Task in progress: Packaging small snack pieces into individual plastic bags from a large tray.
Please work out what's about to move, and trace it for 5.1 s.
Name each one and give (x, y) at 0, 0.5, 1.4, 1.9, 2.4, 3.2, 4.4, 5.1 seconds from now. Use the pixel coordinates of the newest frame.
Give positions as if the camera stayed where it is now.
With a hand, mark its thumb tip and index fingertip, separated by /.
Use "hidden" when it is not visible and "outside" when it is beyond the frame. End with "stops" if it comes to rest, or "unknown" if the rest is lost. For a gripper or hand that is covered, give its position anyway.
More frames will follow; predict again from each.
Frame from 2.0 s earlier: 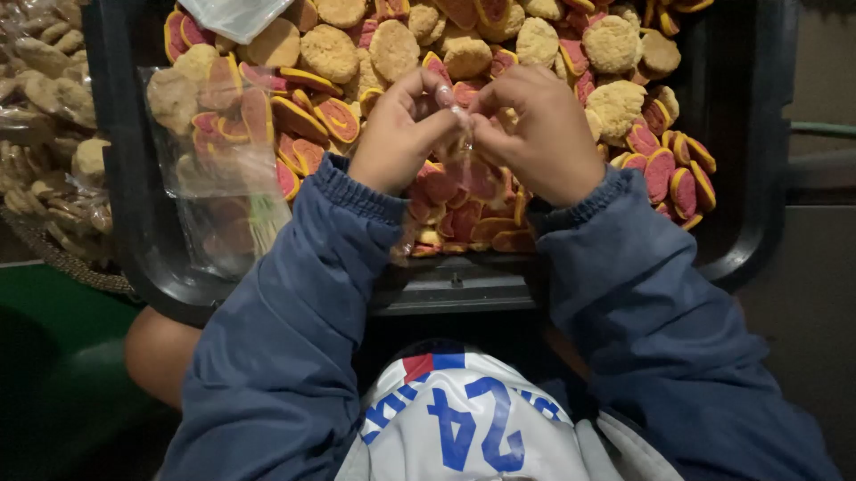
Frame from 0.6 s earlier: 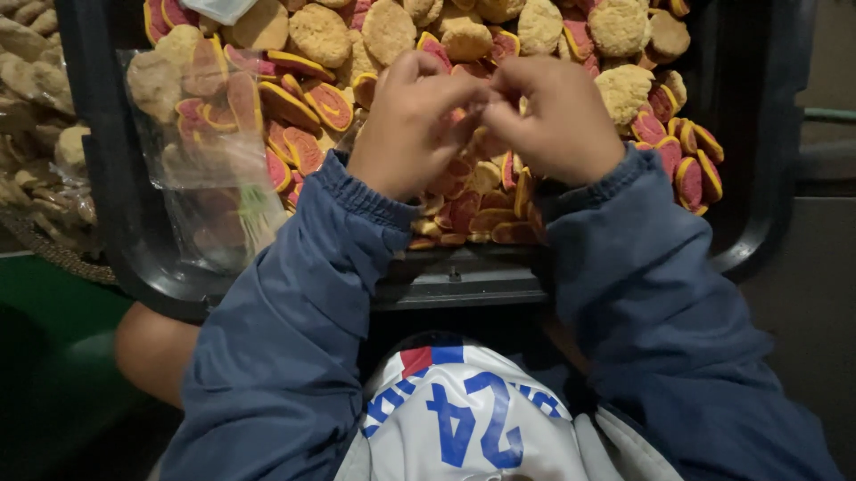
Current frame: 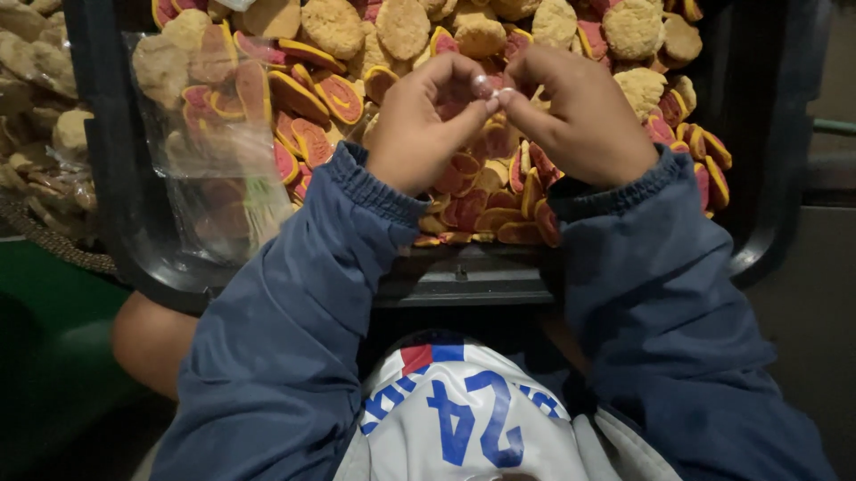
clear bag filled with pink cookies: (490, 131) (488, 110) (481, 162) (482, 163) (495, 150) (474, 110) (493, 117) (494, 105)
left hand: (500, 100)/(485, 94) (465, 82)/(452, 96) (477, 128)/(475, 107) (485, 119)/(466, 117) (509, 104)/(505, 87) (484, 79)/(491, 86) (481, 82)/(490, 88) (485, 77)/(488, 79)
right hand: (501, 91)/(510, 95) (565, 47)/(551, 70) (501, 109)/(503, 105) (499, 100)/(510, 105) (502, 91)/(513, 94) (489, 90)/(487, 65) (501, 76)/(497, 68) (504, 73)/(510, 73)

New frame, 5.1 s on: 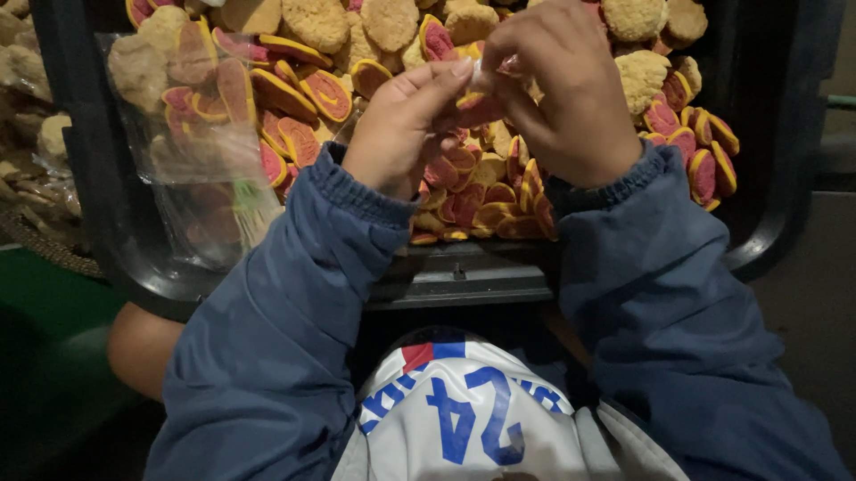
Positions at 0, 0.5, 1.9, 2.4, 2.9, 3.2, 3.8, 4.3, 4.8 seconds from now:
clear bag filled with pink cookies: (479, 102) (508, 77) hidden hidden hidden hidden hidden hidden hidden
small clear plastic bag: (187, 108) (187, 108) (187, 108) (187, 108) (187, 108) (187, 108) (214, 124) (165, 69) (300, 99)
left hand: (468, 72)/(473, 73) (480, 67)/(466, 81) outside unknown
right hand: (487, 68)/(493, 68) (528, 22)/(530, 32) unknown

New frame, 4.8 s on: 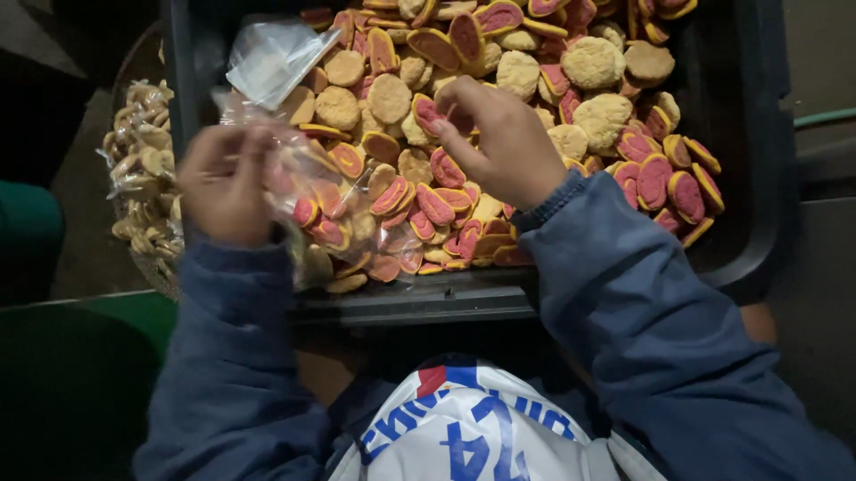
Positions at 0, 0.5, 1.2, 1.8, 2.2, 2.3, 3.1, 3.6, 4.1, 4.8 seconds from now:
small clear plastic bag: (292, 163) (409, 177) (373, 129) (418, 151) (413, 161) (419, 162) (418, 148) (431, 150) stops
left hand: (268, 128)/(268, 132) (382, 140)/(386, 125) (292, 80)/(301, 85) (367, 135)/(370, 120) (390, 157)/(387, 143) (390, 159)/(383, 148) (382, 132)/(379, 133) (385, 140)/(385, 144) (382, 141)/(387, 138) (386, 145)/(382, 152)
right hand: (432, 123)/(440, 111) (420, 150)/(428, 147) (473, 83)/(474, 70) (424, 139)/(424, 101) (391, 178)/(383, 112) (392, 187)/(382, 132) (411, 130)/(413, 118) (409, 111)/(425, 122) (411, 106)/(425, 120) (407, 116)/(423, 128)

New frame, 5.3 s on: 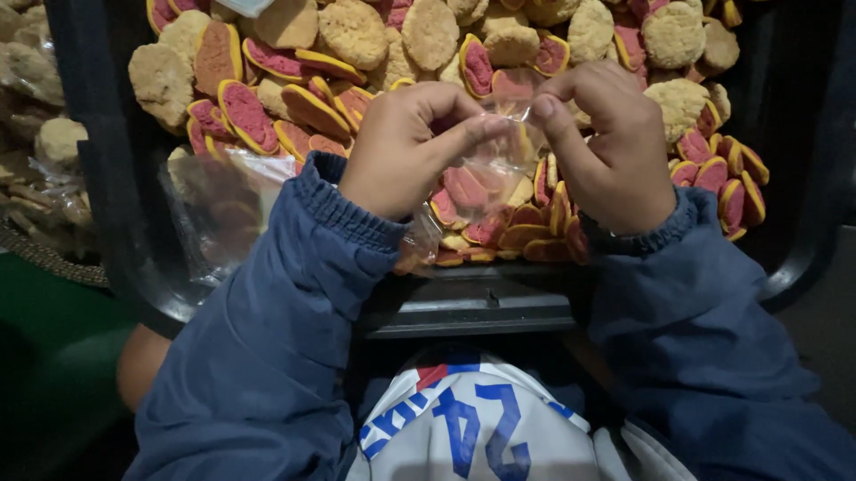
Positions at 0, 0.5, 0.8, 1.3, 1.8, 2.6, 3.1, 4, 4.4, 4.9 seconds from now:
small clear plastic bag: (506, 140) (531, 117) (505, 96) (508, 81) (511, 72) (508, 91) (521, 112) (548, 244) (566, 259) (521, 226)
left hand: (503, 121)/(490, 140) (502, 128)/(496, 128) (488, 104)/(500, 101) (515, 139)/(521, 114) (509, 126)/(504, 121) (495, 117)/(467, 113) (459, 128)/(491, 121) (522, 191)/(501, 209) (499, 169)/(513, 193) (509, 173)/(518, 191)
right hand: (539, 102)/(542, 116) (578, 74)/(587, 66) (549, 103)/(561, 109) (519, 120)/(528, 118) (504, 137)/(517, 118) (542, 118)/(554, 128) (562, 119)/(545, 86) (618, 111)/(579, 142) (639, 112)/(594, 154) (641, 123)/(587, 172)

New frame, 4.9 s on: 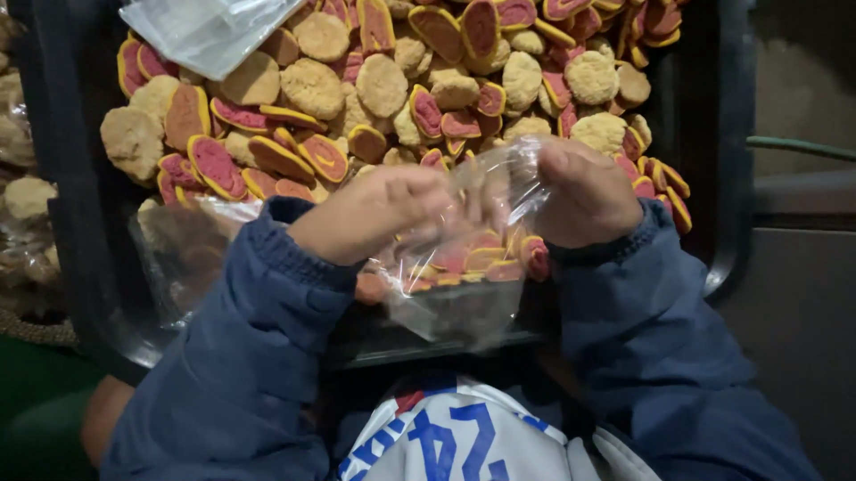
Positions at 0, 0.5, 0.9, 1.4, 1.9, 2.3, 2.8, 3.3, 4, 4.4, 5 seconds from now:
small clear plastic bag: (461, 247) (469, 210) (459, 209) (402, 162) (386, 166) (391, 168) (408, 181) (404, 182) (415, 181) (410, 176) (421, 196)
small stack of pink and yellow cookies: hidden hidden hidden hidden hidden (428, 131) (398, 184) hidden hidden hidden hidden
pink and yellow oval cookie: hidden hidden hidden hidden hidden hidden hidden hidden hidden (453, 193) (409, 200)
left hand: (447, 203)/(458, 217) (429, 189)/(435, 229) (420, 174)/(404, 204) (370, 133)/(370, 129) (361, 124)/(357, 122) (360, 136)/(362, 114) (385, 162)/(399, 143) (393, 163)/(402, 141) (400, 175)/(421, 130) (394, 176)/(411, 146) (412, 208)/(424, 177)
right hand: (544, 156)/(510, 197) (541, 176)/(493, 180) (509, 186)/(511, 199) (423, 228)/(428, 208) (391, 215)/(378, 191) (442, 153)/(437, 140) (415, 198)/(414, 161) (430, 181)/(418, 165) (431, 251)/(388, 217) (480, 193)/(465, 186) (437, 189)/(420, 191)

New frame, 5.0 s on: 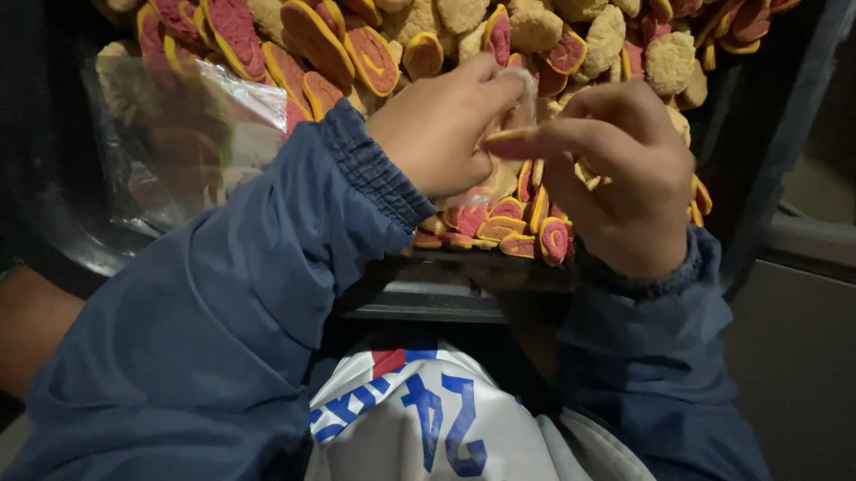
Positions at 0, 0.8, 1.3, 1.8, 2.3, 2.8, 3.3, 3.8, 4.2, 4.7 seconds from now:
small clear plastic bag: (498, 140) (525, 112) (527, 118) (535, 104) (562, 119) (576, 157) (574, 144) (566, 126) (565, 110) (567, 113)
pink and yellow oval cookie: hidden hidden hidden hidden hidden hidden (678, 139) (585, 116) hidden hidden
left hand: (480, 151)/(511, 119) (518, 142)/(564, 91) (517, 147)/(558, 93) (494, 78)/(520, 59) (532, 97)/(556, 82) (545, 128)/(588, 114) (536, 123)/(581, 92) (526, 118)/(583, 78) (524, 99)/(570, 52) (523, 98)/(580, 67)
right hand: (548, 136)/(536, 133) (513, 133)/(527, 123) (521, 145)/(530, 144) (546, 121)/(575, 138) (625, 122)/(619, 151) (576, 161)/(595, 171) (695, 132)/(701, 97) (606, 120)/(630, 103) (643, 88)/(624, 94) (529, 202)/(533, 157)

